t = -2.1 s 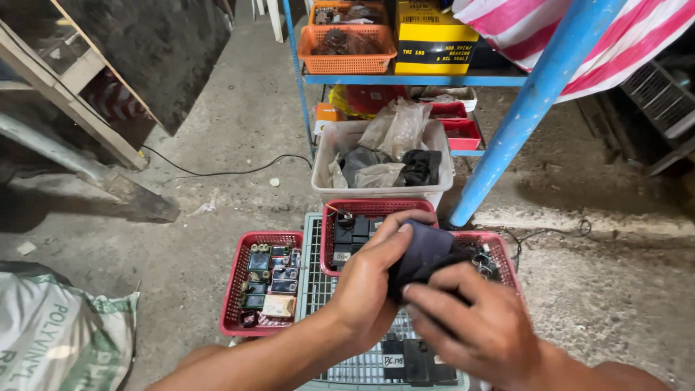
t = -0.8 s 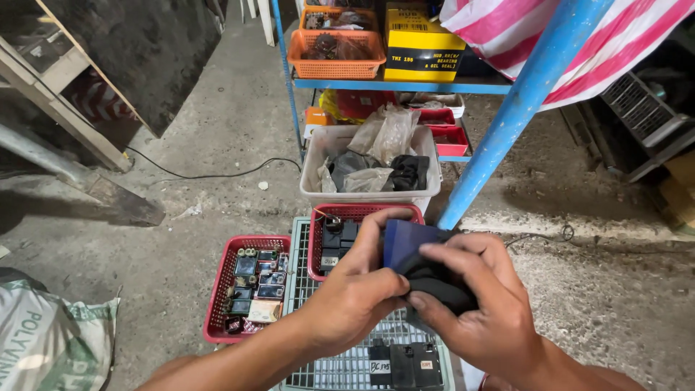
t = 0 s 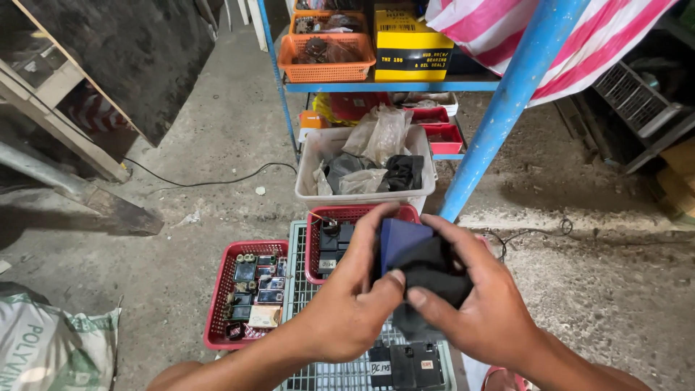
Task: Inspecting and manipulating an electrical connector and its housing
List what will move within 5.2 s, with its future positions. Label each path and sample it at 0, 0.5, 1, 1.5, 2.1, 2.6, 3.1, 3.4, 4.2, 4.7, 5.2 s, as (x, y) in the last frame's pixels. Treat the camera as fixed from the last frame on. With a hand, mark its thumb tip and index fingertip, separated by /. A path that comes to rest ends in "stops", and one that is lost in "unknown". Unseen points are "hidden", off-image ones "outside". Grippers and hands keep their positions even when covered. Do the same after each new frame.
blue and black electronic module with white connector: (404, 250) (402, 280) (397, 245) (403, 250) (400, 276) (403, 280) (399, 250) (388, 241) (407, 255) (404, 285) (402, 260)
black cloth rag: (431, 282) (435, 283) (420, 284) (425, 290) (433, 293) (431, 276) (424, 280) (425, 282) (425, 292) (437, 283) (453, 265)
left hand: (398, 273)/(402, 206) (403, 265)/(416, 239) (390, 276)/(397, 201) (392, 274)/(395, 202) (412, 265)/(415, 244) (400, 256)/(409, 235) (405, 277)/(403, 218) (393, 267)/(385, 205) (402, 295)/(409, 210) (411, 273)/(411, 247) (416, 281)/(407, 206)
right hand: (414, 293)/(426, 218) (424, 281)/(430, 254) (406, 292)/(424, 212) (410, 295)/(416, 219) (433, 280)/(431, 248) (419, 277)/(416, 216) (410, 290)/(412, 210) (410, 290)/(399, 249) (410, 306)/(422, 225) (426, 279)/(421, 244) (449, 251)/(460, 214)

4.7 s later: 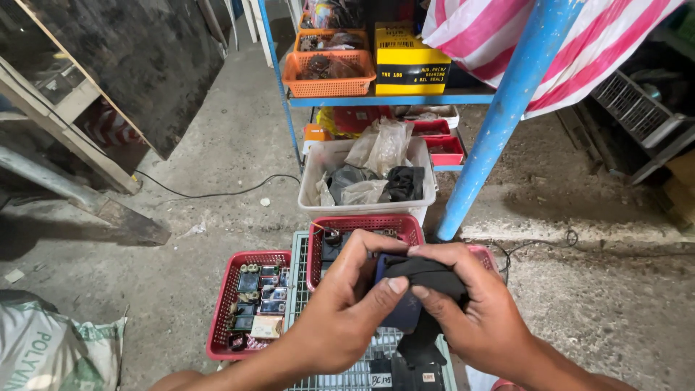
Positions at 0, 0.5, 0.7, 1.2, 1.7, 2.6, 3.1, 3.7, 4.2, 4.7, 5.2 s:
blue and black electronic module with white connector: (397, 293) (394, 268) (390, 267) (378, 280) (381, 275) (397, 269) (380, 253) (372, 253) (379, 265) (384, 273) (385, 268)
black cloth rag: (430, 291) (447, 274) (438, 274) (421, 290) (438, 294) (443, 278) (440, 284) (417, 336) (426, 305) (443, 305) (429, 302)
left hand: (402, 281)/(403, 255) (406, 288)/(399, 216) (406, 286)/(391, 213) (408, 291)/(401, 224) (405, 291)/(394, 248) (404, 315)/(392, 222) (404, 278)/(386, 230) (387, 274)/(388, 215) (395, 285)/(401, 228) (417, 304)/(405, 246) (387, 288)/(407, 241)
right hand: (419, 288)/(415, 253) (442, 260)/(453, 224) (439, 264)/(433, 231) (428, 286)/(421, 257) (412, 300)/(425, 263) (445, 253)/(427, 234) (442, 264)/(424, 258) (410, 295)/(400, 285) (422, 280)/(419, 259) (422, 292)/(423, 279) (430, 282)/(422, 259)

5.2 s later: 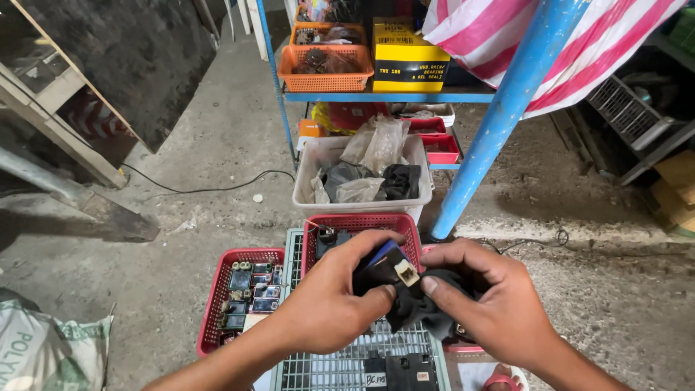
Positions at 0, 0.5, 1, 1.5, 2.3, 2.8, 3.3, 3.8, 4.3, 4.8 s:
blue and black electronic module with white connector: (383, 269) (387, 281) (387, 278) (389, 274) (392, 283) (392, 276) (387, 272) (389, 281) (390, 297) (394, 296)
black cloth rag: (428, 304) (427, 325) (421, 318) (418, 318) (426, 319) (419, 317) (414, 312) (426, 327) (432, 338) (433, 342)
left hand: (386, 290)/(405, 241) (398, 297)/(406, 280) (391, 302)/(407, 259) (388, 304)/(405, 248) (393, 302)/(413, 281) (386, 296)/(409, 249) (383, 295)/(404, 240) (394, 299)/(408, 272) (396, 316)/(408, 287) (402, 313)/(414, 289)
right hand: (429, 284)/(421, 259) (437, 277)/(425, 271) (433, 282)/(431, 279) (432, 288)/(433, 283) (437, 278)/(433, 278) (433, 277)/(428, 274) (431, 280)/(427, 272) (434, 273)/(424, 269) (436, 281)/(429, 280) (439, 280)/(432, 282)

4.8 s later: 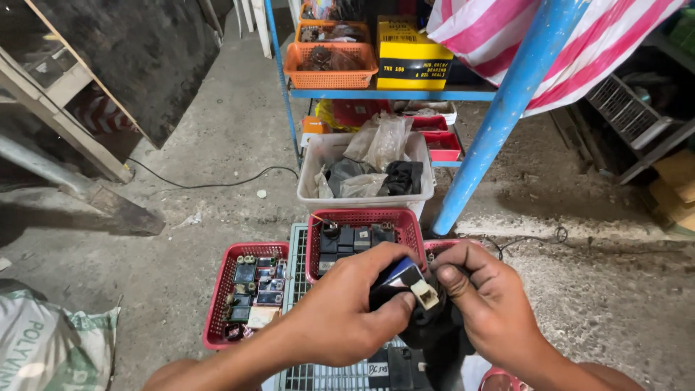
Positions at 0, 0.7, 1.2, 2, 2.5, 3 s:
blue and black electronic module with white connector: (401, 282) (378, 233) (409, 250) (403, 246) (391, 253) (399, 261)
black cloth rag: (437, 328) (442, 303) (425, 301) (423, 299) (445, 259) (432, 272)
left hand: (408, 298)/(419, 276) (377, 229)/(377, 193) (411, 276)/(418, 223) (400, 259)/(411, 216) (386, 244)/(403, 215) (406, 257)/(417, 232)
right hand: (443, 269)/(435, 272) (461, 280)/(444, 272) (430, 271)/(444, 236) (428, 268)/(429, 258) (468, 238)/(465, 236) (448, 254)/(438, 237)

